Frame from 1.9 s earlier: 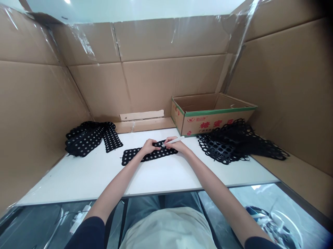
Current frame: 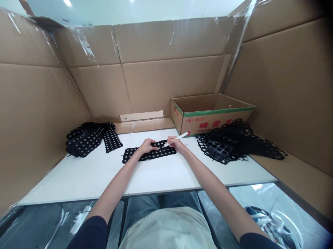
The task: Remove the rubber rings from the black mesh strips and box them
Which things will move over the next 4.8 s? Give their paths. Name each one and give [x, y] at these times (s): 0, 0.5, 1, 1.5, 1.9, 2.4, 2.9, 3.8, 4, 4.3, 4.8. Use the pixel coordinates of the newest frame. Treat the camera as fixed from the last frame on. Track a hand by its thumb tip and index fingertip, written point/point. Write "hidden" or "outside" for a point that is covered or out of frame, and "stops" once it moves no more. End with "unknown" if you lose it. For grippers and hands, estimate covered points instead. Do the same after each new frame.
white pen-shaped tool: [176, 140] [175, 141] [174, 143] [175, 145] [174, 146] [173, 147] [173, 145] [172, 145] [171, 144] [173, 140] [176, 141]

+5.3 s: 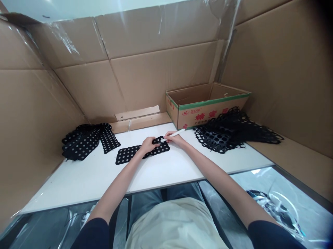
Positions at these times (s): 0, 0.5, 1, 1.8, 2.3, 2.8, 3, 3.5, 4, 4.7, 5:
white pen-shaped tool: [174, 134] [167, 136] [158, 149] [158, 156] [158, 157] [160, 156] [160, 157] [157, 158] [164, 176] [170, 173] [171, 170]
left hand: [160, 145]/[157, 143] [156, 129]/[161, 133] [162, 144]/[165, 140] [158, 149]/[165, 153] [158, 150]/[166, 152] [159, 150]/[166, 152] [159, 151]/[166, 152] [153, 144]/[159, 149] [159, 154]/[166, 169] [166, 155]/[171, 172] [166, 152]/[172, 166]
right hand: [164, 137]/[166, 138] [165, 132]/[162, 128] [158, 151]/[159, 147] [158, 156]/[152, 151] [158, 156]/[152, 153] [159, 156]/[153, 154] [159, 157]/[153, 154] [157, 163]/[156, 170] [164, 183]/[156, 169] [171, 187]/[163, 185] [171, 181]/[165, 186]

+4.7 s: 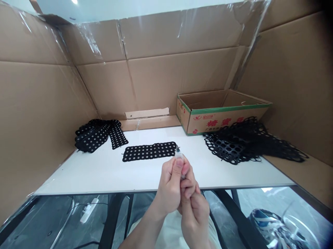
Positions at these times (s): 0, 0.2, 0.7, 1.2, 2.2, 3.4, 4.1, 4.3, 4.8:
white pen-shaped tool: [183, 176] [183, 173] [198, 166] [208, 142] [188, 140] stops
left hand: [181, 157]/[185, 175] [180, 154]/[185, 169] [176, 147]/[187, 149] unknown
right hand: [182, 191]/[173, 188] [182, 184]/[174, 189] [188, 176]/[186, 152] [192, 137]/[188, 139] [177, 142]/[179, 144] [176, 145]/[179, 144] [176, 145]/[181, 144] stops

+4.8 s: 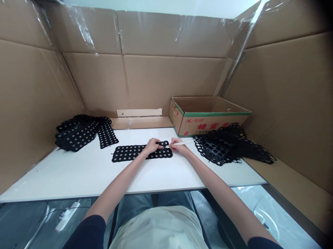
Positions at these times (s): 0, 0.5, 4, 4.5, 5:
right hand: [169, 145]/[174, 145] [168, 146]/[172, 145] [173, 139]/[178, 141] stops

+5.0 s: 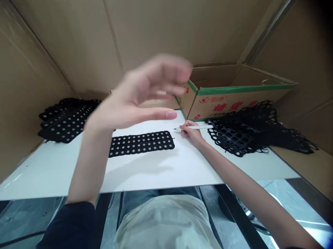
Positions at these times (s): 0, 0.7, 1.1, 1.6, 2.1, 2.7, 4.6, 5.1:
black perforated mesh strip: [139, 143] [135, 144] [135, 145] [135, 146] [135, 147] [136, 148] [150, 181] [150, 181]
white pen-shaped tool: [194, 127] [192, 130] [192, 130] [192, 132] [190, 134] [185, 135] [186, 133] [188, 132]
right hand: [180, 126]/[186, 128] [179, 132]/[185, 133] [179, 132]/[185, 133] [177, 135]/[182, 135] [177, 134]/[180, 135] [175, 136]/[177, 138] [173, 136]/[178, 136] [172, 135]/[179, 136]

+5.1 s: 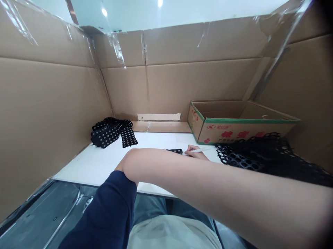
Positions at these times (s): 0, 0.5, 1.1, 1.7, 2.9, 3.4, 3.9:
black perforated mesh strip: [172, 151] [172, 151] [183, 149] [180, 150] stops
white pen-shaped tool: [198, 150] [200, 150] [222, 144] [219, 144] [171, 149] [172, 148] [169, 149]
right hand: [184, 151]/[190, 153] [193, 149]/[195, 151] [211, 141]/[213, 144] [208, 137]/[209, 143] [163, 149]/[165, 150] [163, 148]/[166, 149] [160, 150]/[163, 150]

